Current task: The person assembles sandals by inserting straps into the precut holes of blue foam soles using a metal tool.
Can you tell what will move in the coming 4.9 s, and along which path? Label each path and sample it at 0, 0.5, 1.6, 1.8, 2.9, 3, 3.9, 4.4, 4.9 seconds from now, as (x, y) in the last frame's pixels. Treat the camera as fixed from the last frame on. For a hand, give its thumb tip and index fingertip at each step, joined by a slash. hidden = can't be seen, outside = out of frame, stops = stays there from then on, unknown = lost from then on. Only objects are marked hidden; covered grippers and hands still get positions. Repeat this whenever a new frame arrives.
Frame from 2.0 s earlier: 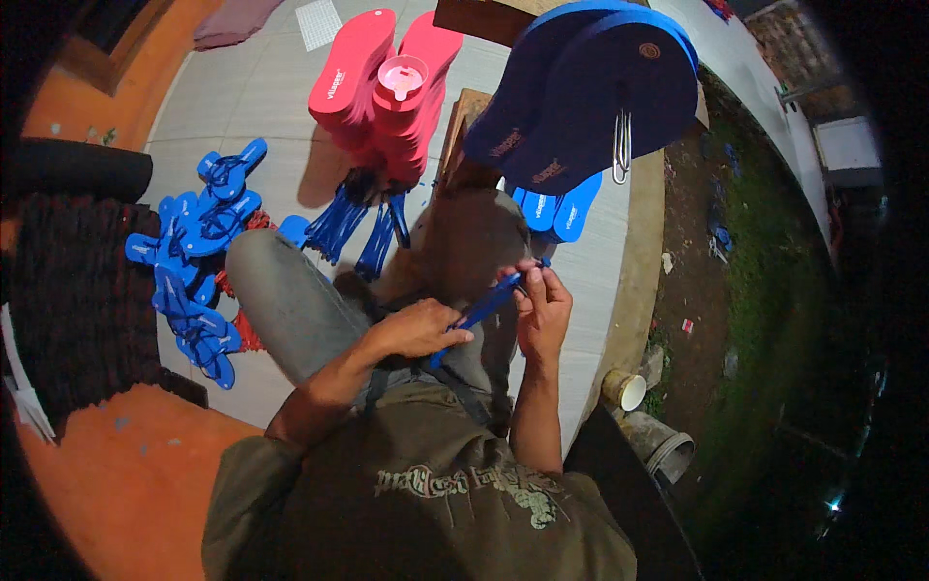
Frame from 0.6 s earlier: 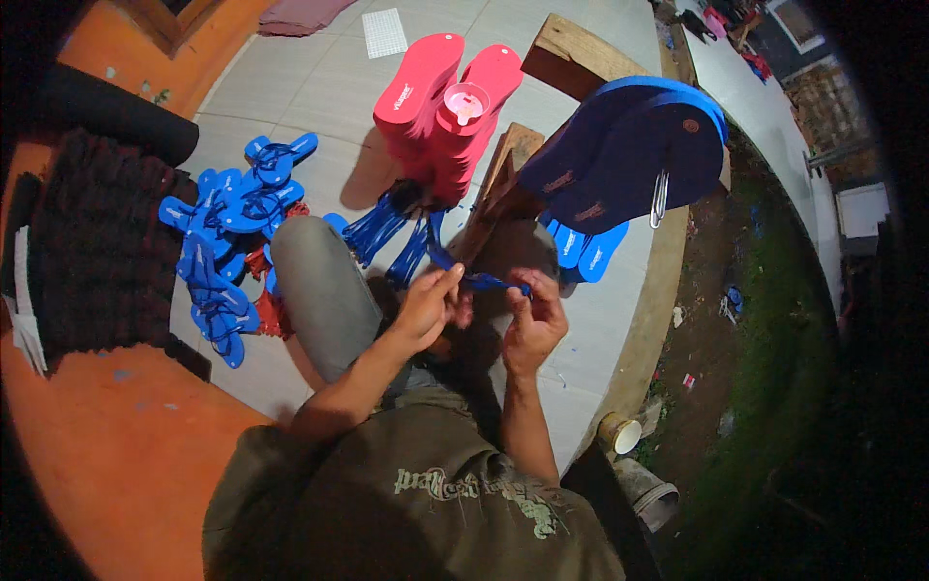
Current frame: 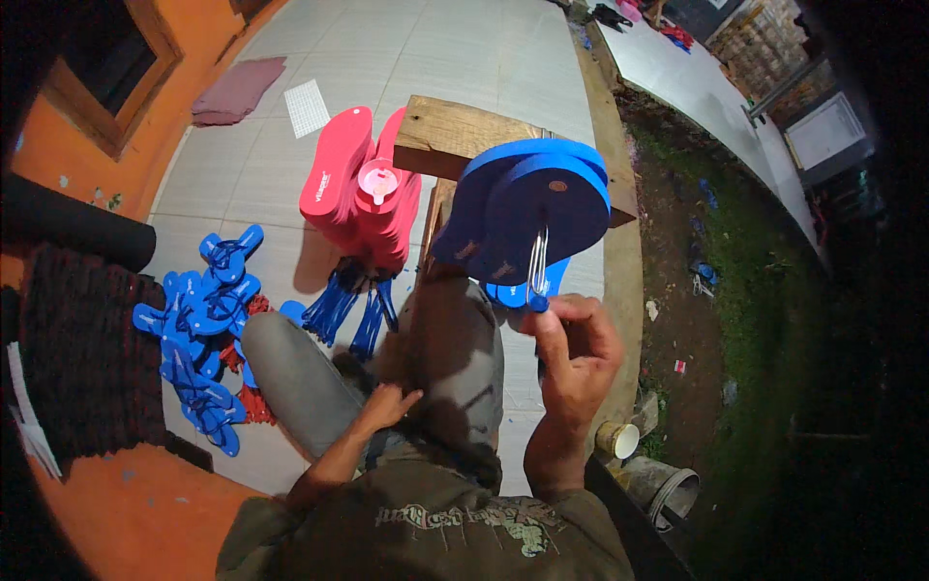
blue foam sandal sole: (537, 221) (537, 221) (541, 312) (477, 395) (491, 352) (499, 346) (526, 306) (498, 353) (529, 367)
blue Y-shaped sandal strap: (539, 308) (539, 294) (456, 434) (440, 457) hidden hidden hidden hidden hidden
left hand: (422, 393)/(401, 403) (418, 398)/(400, 401) (549, 219)/(534, 190) (462, 397)/(453, 351) (487, 369)/(503, 343) (496, 359)/(511, 337) (526, 318)/(512, 275) (497, 383)/(516, 357) (484, 318)/(494, 295)
right hand: (539, 318)/(542, 310) (543, 300)/(558, 281) (564, 268)/(571, 244) (472, 383)/(485, 343) (525, 361)/(535, 331) (538, 359)/(543, 325) (549, 317)/(554, 293) (530, 371)/(538, 342) (546, 316)/(562, 302)

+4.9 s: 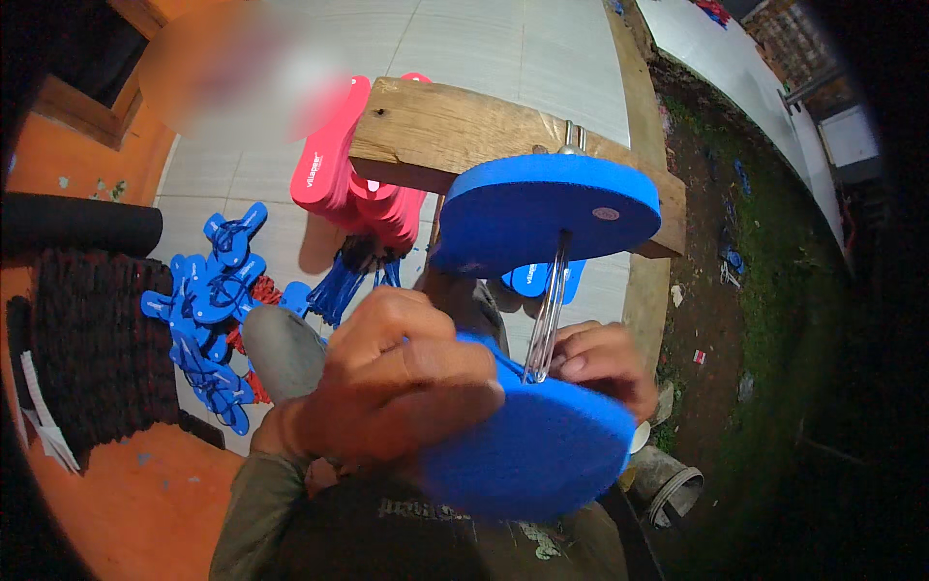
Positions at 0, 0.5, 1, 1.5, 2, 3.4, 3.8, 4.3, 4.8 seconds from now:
blue foam sandal sole: (515, 428) (519, 212) (519, 212) (519, 212) (539, 201) (530, 247) (508, 361) (545, 396) (587, 258)
blue Y-shaped sandal strap: hidden (438, 306) (461, 334) (450, 331) (490, 376) hidden (484, 446) hidden hidden
left hand: (469, 366)/(479, 347) (431, 297)/(420, 284) (371, 367)/(375, 367) (342, 211)/(365, 223) (557, 247)/(504, 189) (537, 277)/(543, 230) (481, 406)/(478, 377) (485, 428)/(494, 389) (523, 302)/(500, 276)
right hand: (540, 380)/(563, 364) (437, 330)/(442, 317) (520, 411)/(536, 380) (600, 341)/(581, 317) (569, 346)/(539, 338) (590, 275)/(585, 241) (520, 412)/(528, 386) (533, 431)/(557, 420) (557, 303)/(597, 279)

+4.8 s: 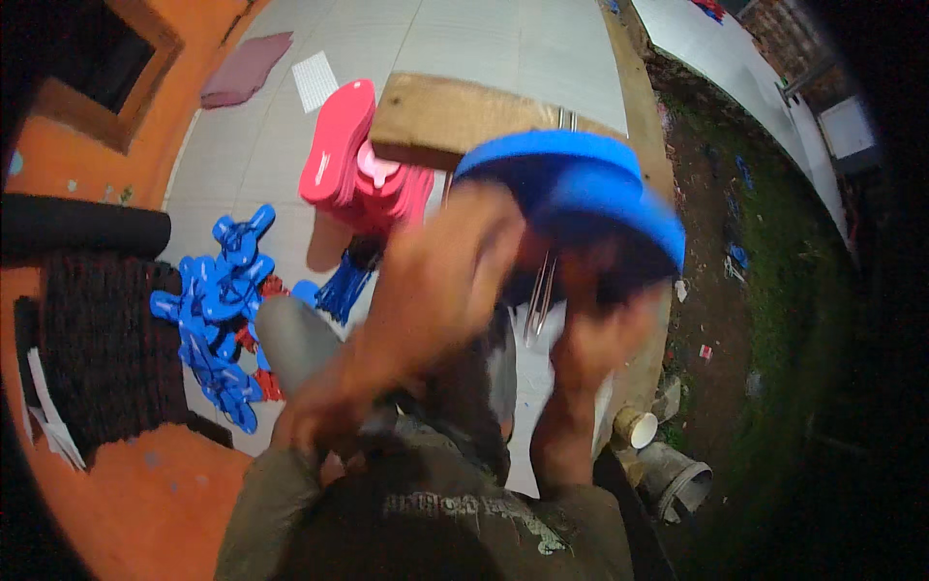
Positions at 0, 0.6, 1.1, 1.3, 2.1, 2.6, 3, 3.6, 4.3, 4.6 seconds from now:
blue foam sandal sole: (588, 240) (563, 243) (576, 225) (577, 228) (558, 429) (498, 366) (499, 341) (364, 305) hidden hidden
blue Y-shaped sandal strap: hidden (441, 326) (532, 322) (538, 323) hidden hidden (487, 379) (359, 318) hidden hidden
blue Y-shaped sandal strap: hidden hidden hidden hidden hidden hidden hidden hidden (454, 350) (455, 311)
left hand: (526, 269)/(504, 246) (398, 283)/(407, 271) (520, 340)/(486, 320) (525, 292)/(483, 315) (478, 348)/(468, 338) (471, 374)/(452, 376) (411, 380)/(401, 354) (338, 320)/(329, 306) (465, 320)/(476, 322) (470, 330)/(480, 303)
right hand: (558, 273)/(595, 248) (572, 224)/(601, 195) (563, 232)/(594, 196) (567, 230)/(588, 202) (513, 349)/(525, 324) (490, 372)/(501, 350) (550, 319)/(542, 303) (436, 338)/(442, 338) (450, 353)/(449, 353) (569, 291)/(583, 266)

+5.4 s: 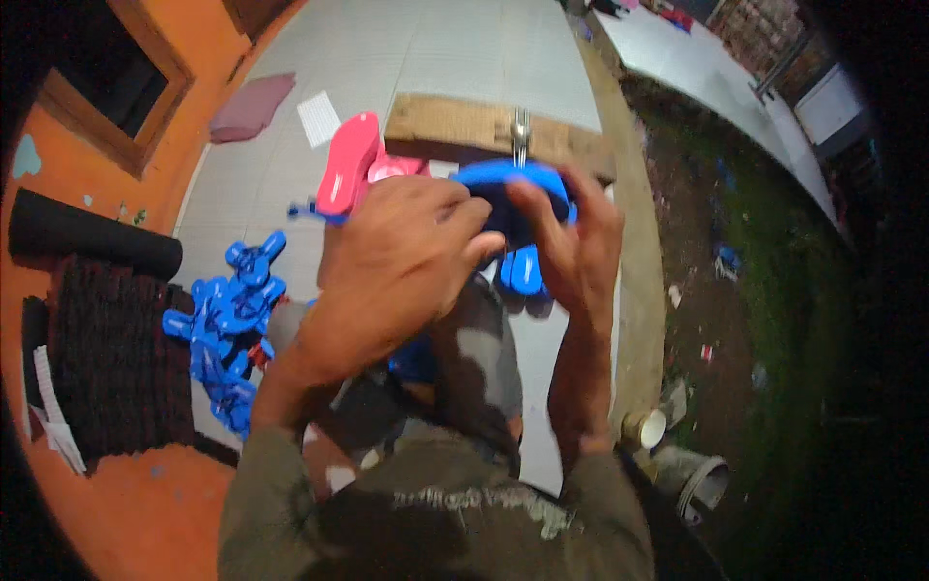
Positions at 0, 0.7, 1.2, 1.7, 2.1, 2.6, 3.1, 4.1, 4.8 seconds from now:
blue foam sandal sole: (511, 200) (541, 246) (512, 310) (453, 329) (481, 290) (487, 291) (533, 230) (485, 180) (485, 180)
blue Y-shaped sandal strap: (322, 214) (425, 321) (485, 379) hidden hidden hidden (436, 357) (468, 295) (472, 328)
left hand: (494, 243)/(481, 211) (534, 243)/(515, 220) (443, 338)/(414, 302) (407, 331)/(391, 297) (473, 318)/(468, 283) (482, 303)/(491, 271) (511, 245)/(479, 198) (428, 324)/(424, 322) (478, 334)/(478, 288)
right hand: (515, 174)/(537, 167) (539, 246)/(544, 232) (534, 341)/(545, 307) (481, 342)/(510, 283) (491, 312)/(500, 285) (517, 302)/(525, 272) (547, 242)/(562, 247) (504, 359)/(501, 349) (485, 366)/(506, 340)

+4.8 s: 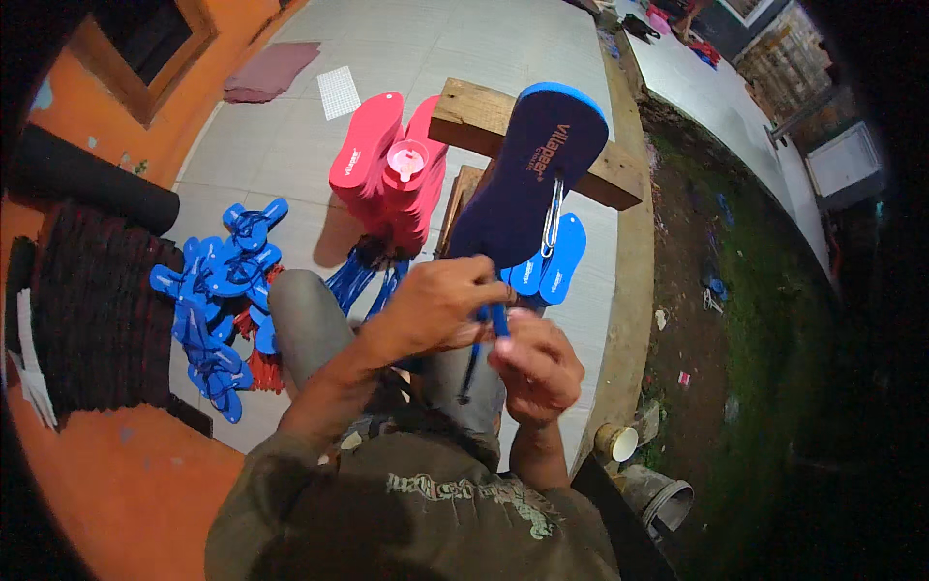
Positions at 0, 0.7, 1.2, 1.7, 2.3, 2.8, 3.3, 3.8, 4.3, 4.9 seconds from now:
blue foam sandal sole: (528, 177) (528, 177) (540, 164) (534, 168) (543, 204) (512, 298) (555, 286) (586, 237) (569, 199) (582, 190)
blue Y-shaped sandal strap: (486, 320) (491, 266) (504, 204) (520, 246) (495, 309) (475, 357) (454, 317) (512, 246) (472, 230) (535, 260)
left hand: (488, 326)/(495, 282) (467, 123)/(471, 113) (578, 109)/(545, 123) (575, 115)/(541, 127) (549, 139)/(553, 150) (496, 415)/(491, 376) (520, 312)/(519, 277) (538, 225)/(527, 218) (452, 203)/(453, 199) (523, 259)/(497, 260)
right hand: (496, 359)/(521, 335) (600, 304)/(587, 288) (548, 219)/(534, 221) (549, 270)/(518, 264) (594, 202)/(581, 193) (514, 344)/(533, 311) (553, 303)/(569, 293) (569, 245)/(594, 219) (571, 184)/(584, 166) (566, 188)/(578, 166)

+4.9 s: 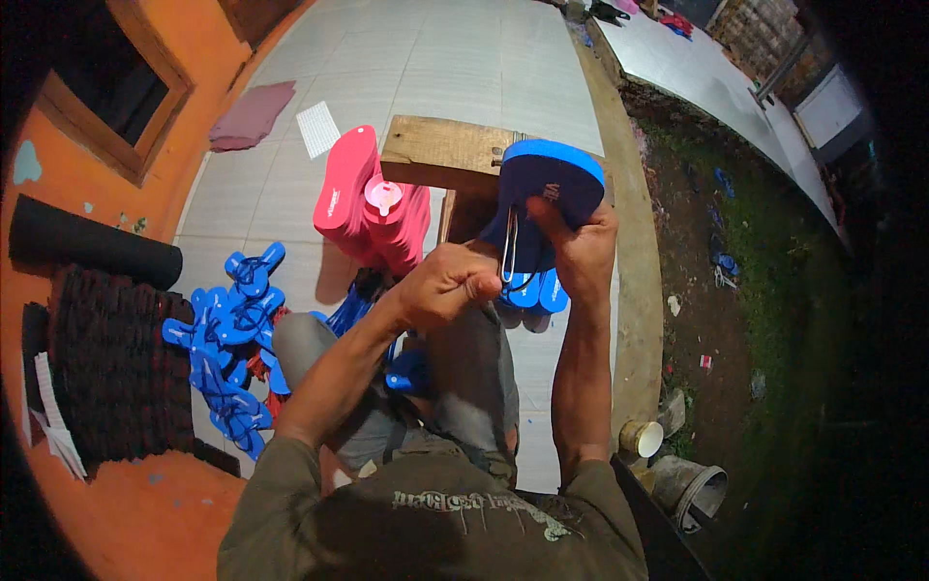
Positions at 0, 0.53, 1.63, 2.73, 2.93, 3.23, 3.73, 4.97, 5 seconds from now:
blue foam sandal sole: (408, 372) (408, 372) (408, 372) (468, 407) (440, 387) (217, 319) (241, 283) stops
blue foam sandal sole: (540, 206) (536, 251) (346, 315) (466, 396) (442, 394) (225, 349) (244, 307) stops
blue Y-shaped sandal strap: hidden hidden (417, 381) (476, 417) (442, 393) (212, 329) hidden hidden hidden
blue Y-shaped sandal strap: (508, 283) hidden (344, 325) (461, 391) (429, 389) (218, 349) hidden hidden hidden
blue foam sandal sole: (514, 266) (514, 266) (514, 266) (514, 266) (514, 266) (529, 252) (488, 354) (484, 211) (487, 213)
left hand: (492, 287)/(472, 287) (515, 209)/(507, 198) (290, 343)/(278, 322) (431, 373)/(429, 363) (383, 377)/(393, 364) (199, 371)/(210, 354) (441, 350)/(435, 326) (482, 326)/(492, 293) (482, 322)/(491, 286)
right hand: (527, 205)/(538, 179) (533, 249)/(539, 232) (400, 334)/(397, 308) (489, 408)/(499, 378) (502, 340)/(504, 316) (512, 283)/(537, 270) (480, 398)/(519, 367) (516, 328)/(532, 304) (516, 325)/(534, 300)

